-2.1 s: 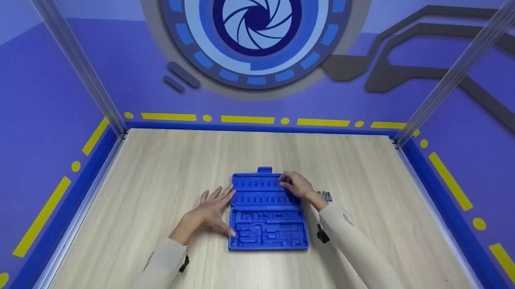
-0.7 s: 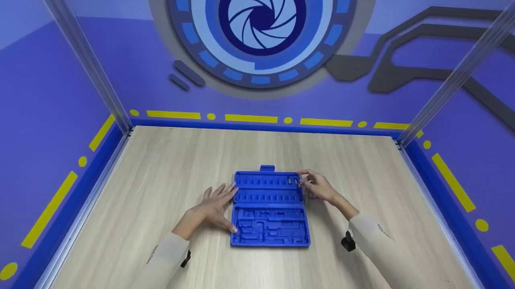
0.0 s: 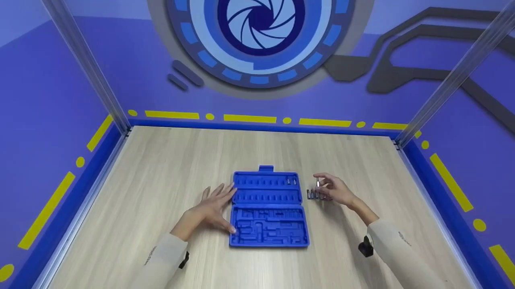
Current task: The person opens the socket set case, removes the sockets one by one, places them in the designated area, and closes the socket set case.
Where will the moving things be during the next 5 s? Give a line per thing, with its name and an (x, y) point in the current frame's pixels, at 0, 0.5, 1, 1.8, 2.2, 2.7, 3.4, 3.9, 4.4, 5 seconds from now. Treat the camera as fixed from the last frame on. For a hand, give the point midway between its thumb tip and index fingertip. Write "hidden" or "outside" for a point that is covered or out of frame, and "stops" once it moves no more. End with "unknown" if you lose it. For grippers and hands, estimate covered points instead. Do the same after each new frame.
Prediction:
small metal bit socket: (318, 182) (329, 189) (338, 196) (334, 196) stops
right hand: (318, 185) (329, 190) (339, 198) (337, 198) (330, 188) (301, 183) (290, 181) stops

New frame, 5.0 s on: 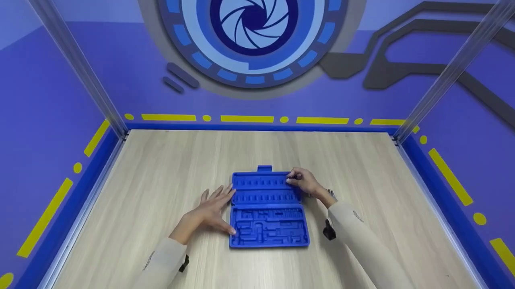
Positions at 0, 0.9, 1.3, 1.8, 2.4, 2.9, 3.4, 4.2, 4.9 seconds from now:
small metal bit socket: (289, 177) (305, 175) (314, 177) (327, 181) (339, 189) (337, 194) stops
right hand: (291, 183) (306, 178) (315, 180) (327, 184) (341, 190) (338, 194) (339, 191) (311, 180) (296, 181)

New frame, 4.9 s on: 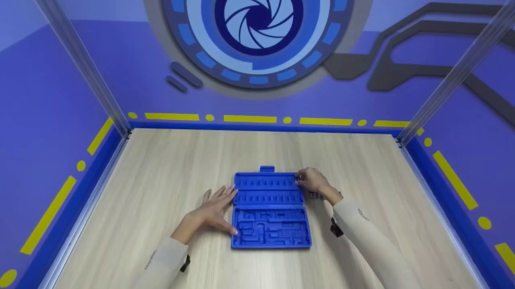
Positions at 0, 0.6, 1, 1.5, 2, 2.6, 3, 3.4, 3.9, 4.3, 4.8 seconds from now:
small metal bit socket: (296, 179) (297, 179) (297, 179) (297, 179) (298, 174) (307, 171) (315, 171) (329, 178) (341, 184) (345, 190) (347, 196)
right hand: (299, 182) (298, 183) (299, 184) (300, 185) (300, 177) (309, 174) (317, 175) (330, 181) (342, 187) (345, 191) (347, 199)

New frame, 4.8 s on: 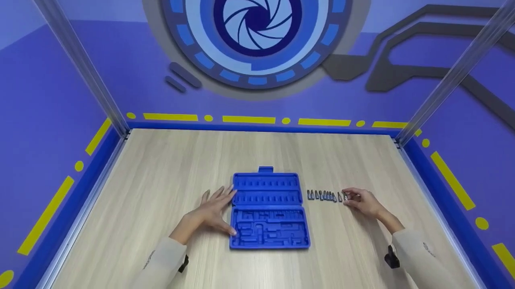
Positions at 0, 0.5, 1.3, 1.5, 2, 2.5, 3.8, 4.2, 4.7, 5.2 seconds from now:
blue plastic socket set case: (268, 210) (268, 210) (268, 210) (268, 210) (268, 209) (268, 209) (267, 192) (266, 198) stops
right hand: (345, 199) (344, 199) (341, 192) (332, 192) (307, 189) (303, 187) (306, 169) (300, 184) (294, 206) (281, 202)

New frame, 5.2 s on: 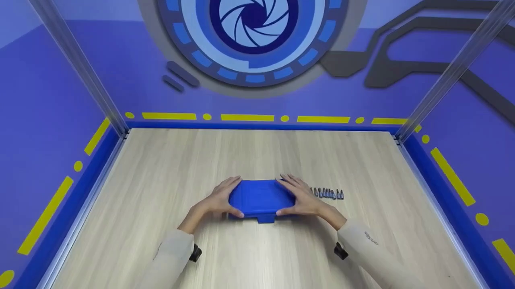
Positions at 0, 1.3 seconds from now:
right hand: (280, 200) (268, 203)

